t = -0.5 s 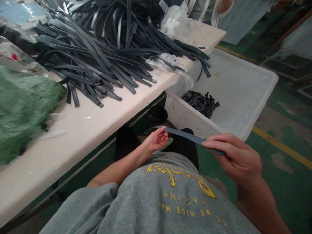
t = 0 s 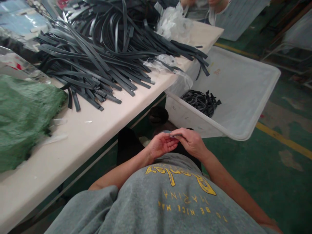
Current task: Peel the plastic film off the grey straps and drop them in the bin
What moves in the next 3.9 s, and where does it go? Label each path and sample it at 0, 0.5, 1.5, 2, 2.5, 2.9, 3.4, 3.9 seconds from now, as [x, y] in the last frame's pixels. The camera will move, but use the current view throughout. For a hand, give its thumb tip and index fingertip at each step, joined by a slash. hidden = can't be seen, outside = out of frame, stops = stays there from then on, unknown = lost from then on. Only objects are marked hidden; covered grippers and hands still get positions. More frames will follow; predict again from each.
grey strap: [173, 136] [187, 168] [198, 151] [197, 139] [251, 73] hidden hidden hidden
clear plastic film sleeve: [169, 135] [174, 153] [198, 157] [194, 144] [239, 80] hidden hidden hidden
clear plastic film sleeve: hidden hidden hidden hidden hidden hidden [183, 75] [169, 100]
left hand: [169, 134]/[173, 134] [165, 119]/[167, 118] unknown
right hand: [177, 136]/[173, 136] [245, 148]/[236, 151] [216, 117]/[211, 115] [219, 123]/[213, 124] [266, 69]/[281, 58] [201, 88]/[201, 83] [189, 81]/[188, 83] [175, 113]/[170, 118]

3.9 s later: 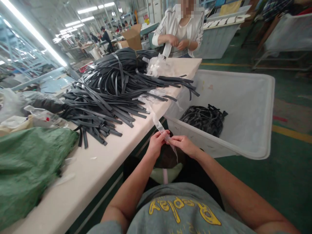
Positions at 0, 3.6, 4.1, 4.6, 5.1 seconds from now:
grey strap: hidden hidden hidden [165, 169] [171, 162]
clear plastic film sleeve: [161, 129] hidden hidden [153, 151] [155, 161]

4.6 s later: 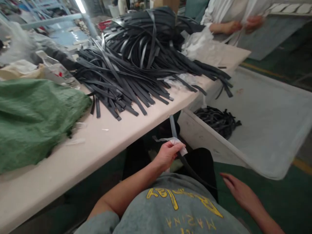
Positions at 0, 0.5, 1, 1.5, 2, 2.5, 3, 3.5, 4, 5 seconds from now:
grey strap: [186, 165] [190, 159] [179, 156] [177, 143] [180, 142] [176, 154] [182, 158] [178, 152] [175, 149] [185, 158]
clear plastic film sleeve: [175, 143] [173, 153] [161, 143] [172, 153] [169, 148] [160, 142] [160, 143] [163, 142] [164, 144] [163, 146]
left hand: [184, 145]/[184, 146] [178, 150]/[177, 150] [165, 140]/[165, 142] [179, 157]/[178, 156] [174, 150]/[172, 153] [166, 141]/[166, 145] [165, 144]/[167, 147] [171, 147]/[173, 149] [173, 147]/[174, 149] [167, 146]/[169, 148]
right hand: [218, 170]/[217, 171] [192, 133]/[189, 134] [182, 163]/[183, 172] [172, 147]/[175, 151] [176, 142]/[176, 148] [179, 158]/[179, 166] [188, 159]/[183, 150] [185, 152]/[181, 141] [181, 150]/[178, 141] [206, 171]/[194, 167]

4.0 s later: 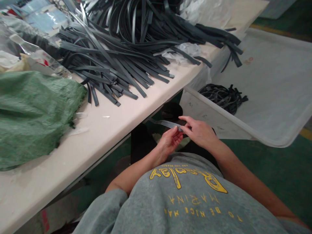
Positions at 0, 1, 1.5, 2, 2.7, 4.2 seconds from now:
grey strap: [178, 127] [190, 133] [181, 132] [198, 169] [207, 128] hidden
clear plastic film sleeve: [167, 124] [167, 126] [178, 131] [186, 149] [203, 143] hidden
left hand: [176, 125]/[178, 127] [170, 126]/[173, 128] [172, 126]/[179, 128] [185, 121]/[185, 120] [211, 125]/[212, 125] [129, 120]/[120, 107]
right hand: [185, 128]/[182, 119] [212, 141]/[200, 140] [189, 132]/[183, 134] [258, 126]/[234, 133] [226, 109]/[211, 110] [206, 136]/[205, 135]

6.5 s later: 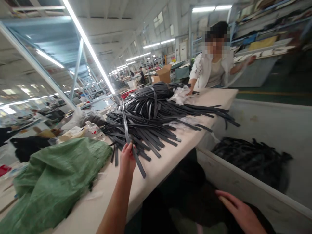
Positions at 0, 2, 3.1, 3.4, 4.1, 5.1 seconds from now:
grey strap: [128, 135] hidden [198, 163] [199, 163] [241, 198] outside
clear plastic film sleeve: hidden [211, 138] [198, 182] [200, 185] [194, 158] [238, 170]
left hand: [136, 147]/[135, 148] [228, 145]/[231, 150] [204, 191]/[203, 188] [213, 218]/[211, 214] [192, 170]/[196, 175] [293, 214]/[291, 215]

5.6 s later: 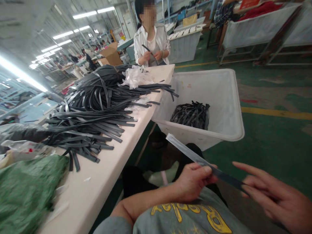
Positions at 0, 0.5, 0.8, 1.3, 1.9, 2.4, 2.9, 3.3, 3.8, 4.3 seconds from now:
grey strap: [223, 176] [179, 162] [169, 158] [166, 160] [165, 160] [168, 166] [174, 175] [179, 192] [179, 165] [182, 156]
clear plastic film sleeve: [184, 150] [161, 153] [149, 155] [158, 157] [155, 156] [156, 157] [165, 168] [167, 177] [177, 177] [180, 168]
left hand: [212, 170]/[215, 169] [170, 156]/[172, 157] [159, 154]/[160, 156] [162, 157]/[163, 159] [159, 156]/[160, 158] [159, 157]/[160, 159] [156, 154]/[162, 154] [163, 152]/[165, 150] [177, 170]/[182, 170] [182, 160]/[185, 165]

